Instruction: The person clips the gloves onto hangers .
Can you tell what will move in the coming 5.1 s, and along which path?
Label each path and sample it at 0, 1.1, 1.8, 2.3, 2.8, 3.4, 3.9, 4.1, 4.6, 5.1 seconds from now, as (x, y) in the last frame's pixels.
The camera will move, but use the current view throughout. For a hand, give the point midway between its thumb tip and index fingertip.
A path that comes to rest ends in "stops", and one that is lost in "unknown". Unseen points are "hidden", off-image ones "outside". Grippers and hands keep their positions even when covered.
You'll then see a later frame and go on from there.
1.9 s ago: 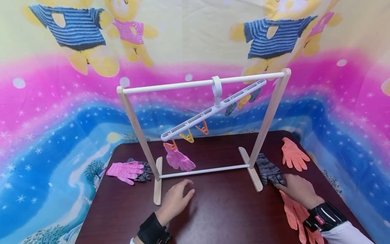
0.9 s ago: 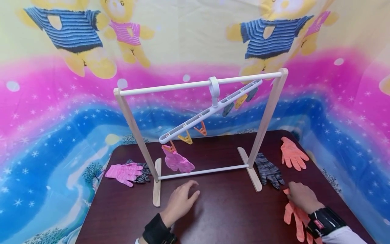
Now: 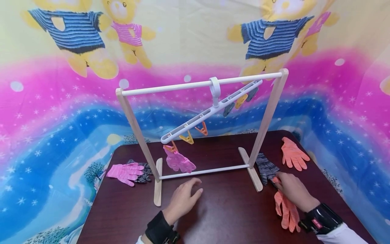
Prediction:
orange knit glove: (286, 207) (260, 190) (246, 184) (240, 181) (234, 178) (226, 175) (221, 175) (221, 175) (217, 174) (215, 174)
left hand: (203, 187) (209, 179) (207, 169) (202, 162) (195, 154) (191, 148) (188, 143) (186, 141) (183, 135) (184, 130)
right hand: (278, 185) (252, 168) (241, 166) (234, 161) (228, 160) (219, 157) (215, 157) (214, 157) (210, 156) (208, 156)

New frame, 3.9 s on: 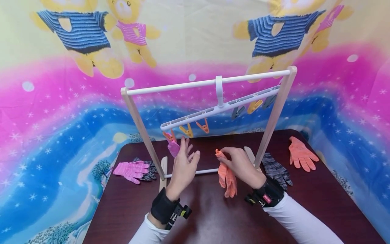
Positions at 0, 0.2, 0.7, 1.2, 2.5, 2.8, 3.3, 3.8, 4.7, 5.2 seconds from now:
orange knit glove: (226, 176) (226, 175) (222, 174) (220, 174) (213, 175) (212, 175) (211, 174) (209, 172) (200, 168) (198, 165)
left hand: (192, 143) (191, 141) (188, 135) (189, 130) (191, 126) (191, 125) (190, 125) (192, 126) (194, 123) (194, 123)
right hand: (220, 156) (219, 156) (215, 156) (213, 155) (205, 157) (205, 156) (204, 156) (202, 154) (196, 152) (195, 147)

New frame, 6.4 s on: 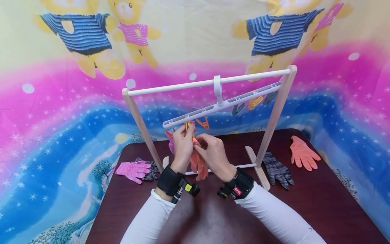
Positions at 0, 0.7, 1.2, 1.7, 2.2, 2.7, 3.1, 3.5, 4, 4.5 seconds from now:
orange knit glove: (198, 161) (196, 160) (196, 160) (195, 160) (196, 160) (196, 159) (197, 158) (196, 156) (195, 152) (196, 150)
left hand: (195, 123) (196, 124) (196, 124) (195, 124) (196, 125) (196, 126) (195, 128) (194, 131) (192, 134) (192, 137)
right hand: (196, 143) (194, 142) (194, 143) (194, 144) (195, 145) (197, 146) (197, 146) (197, 147) (197, 149) (198, 151)

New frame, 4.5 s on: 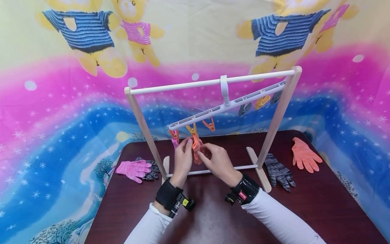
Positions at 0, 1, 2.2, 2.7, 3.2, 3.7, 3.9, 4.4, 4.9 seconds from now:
left hand: (193, 138) (196, 148) (196, 160) (195, 167) (192, 173) (192, 178) (191, 180) (187, 181) (182, 182)
right hand: (200, 151) (204, 156) (208, 164) (210, 168) (213, 172) (215, 177) (215, 179) (213, 182) (211, 184)

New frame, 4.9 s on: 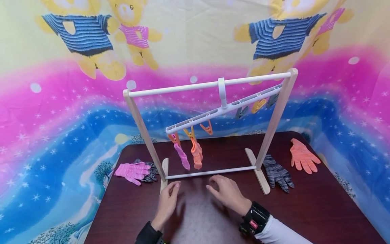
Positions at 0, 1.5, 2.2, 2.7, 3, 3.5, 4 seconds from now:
pink knit glove: (132, 172) (132, 172) (132, 172) (132, 172) (132, 173) (132, 177) (130, 180)
dark gray striped glove: (151, 174) (151, 174) (151, 174) (151, 174) (152, 175) (150, 182) (149, 185)
left hand: (181, 184) (148, 176) (144, 173) (149, 179) (148, 182) (142, 183) (141, 186)
right hand: (210, 186) (191, 191) (184, 190) stops

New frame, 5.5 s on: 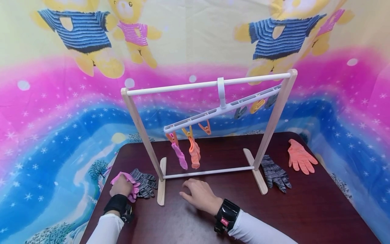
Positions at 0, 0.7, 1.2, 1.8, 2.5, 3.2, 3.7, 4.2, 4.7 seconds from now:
pink knit glove: (128, 182) (130, 182) (132, 180) (137, 179) (146, 182) (156, 184) (164, 185) (173, 186) (185, 186)
left hand: (129, 184) (126, 177) (128, 175) (134, 172) (145, 175) (154, 179) (161, 181) (172, 183) (185, 184)
right hand: (182, 191) (180, 190) (177, 191) (178, 191) (181, 191) (187, 188) (193, 187) (198, 183) (203, 181)

